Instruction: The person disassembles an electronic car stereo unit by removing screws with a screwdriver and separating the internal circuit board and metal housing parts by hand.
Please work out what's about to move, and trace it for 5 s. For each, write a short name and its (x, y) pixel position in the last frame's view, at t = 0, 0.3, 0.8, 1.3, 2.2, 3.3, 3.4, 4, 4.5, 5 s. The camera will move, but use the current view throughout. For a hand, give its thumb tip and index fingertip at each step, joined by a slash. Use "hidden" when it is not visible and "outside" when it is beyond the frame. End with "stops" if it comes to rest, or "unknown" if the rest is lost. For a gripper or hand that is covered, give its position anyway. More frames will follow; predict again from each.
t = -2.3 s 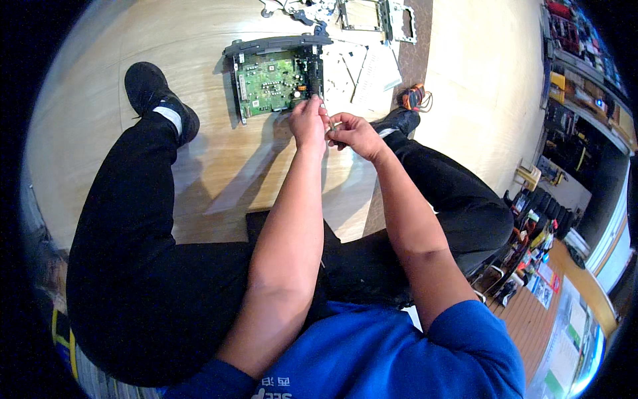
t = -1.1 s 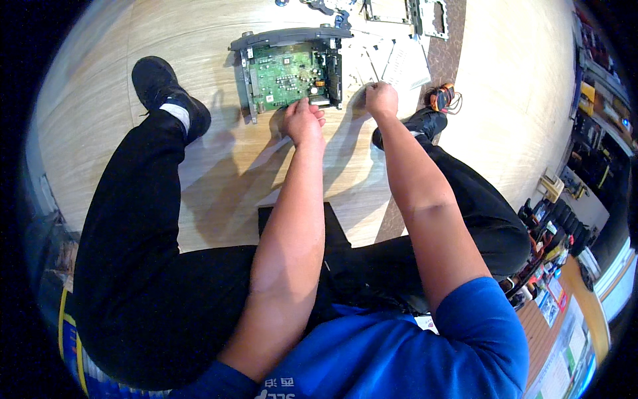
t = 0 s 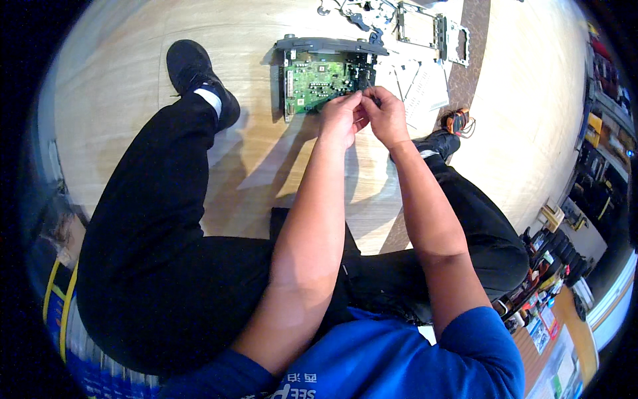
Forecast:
black-handled screwdriver: (363, 97) (365, 95) (360, 88) (466, 132) (418, 142) (418, 156) stops
left hand: (357, 92)/(361, 95) (355, 92)/(357, 94) (352, 88)/(350, 87) (335, 63)/(333, 60) (335, 65)/(333, 63) (351, 65)/(347, 62) stops
right hand: (364, 99)/(364, 97) (362, 100)/(365, 97) (360, 94)/(367, 92) (469, 150)/(465, 126) (433, 168)/(427, 149) (432, 182)/(428, 164) (431, 182)/(427, 164) (428, 183)/(422, 167) unknown

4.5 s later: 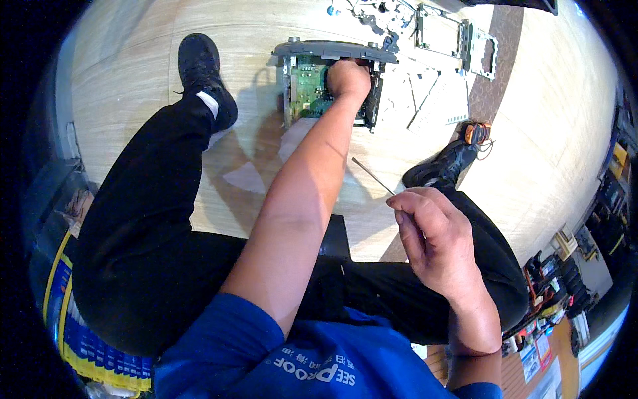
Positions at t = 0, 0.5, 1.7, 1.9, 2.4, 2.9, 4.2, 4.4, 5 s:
black-handled screwdriver: (395, 191) (397, 189) (413, 151) (403, 154) (397, 159) stops

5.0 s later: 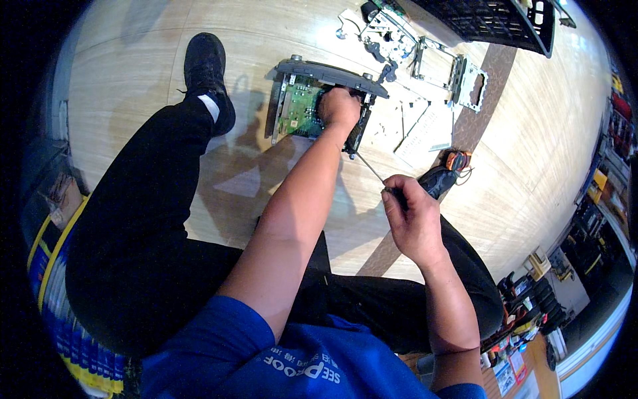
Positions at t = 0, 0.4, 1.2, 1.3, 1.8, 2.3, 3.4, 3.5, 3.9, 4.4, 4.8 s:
black-handled screwdriver: (385, 185) (385, 185) (383, 183) (384, 181) (376, 185) (376, 188) (360, 117) (360, 116) (360, 112) stops
right hand: (388, 198)/(391, 186) (387, 197)/(391, 187) (387, 197)/(391, 185) (387, 197)/(390, 185) (384, 201)/(385, 187) (380, 202)/(382, 188) (361, 128)/(365, 117) (359, 126)/(363, 117) (359, 120)/(364, 113) stops

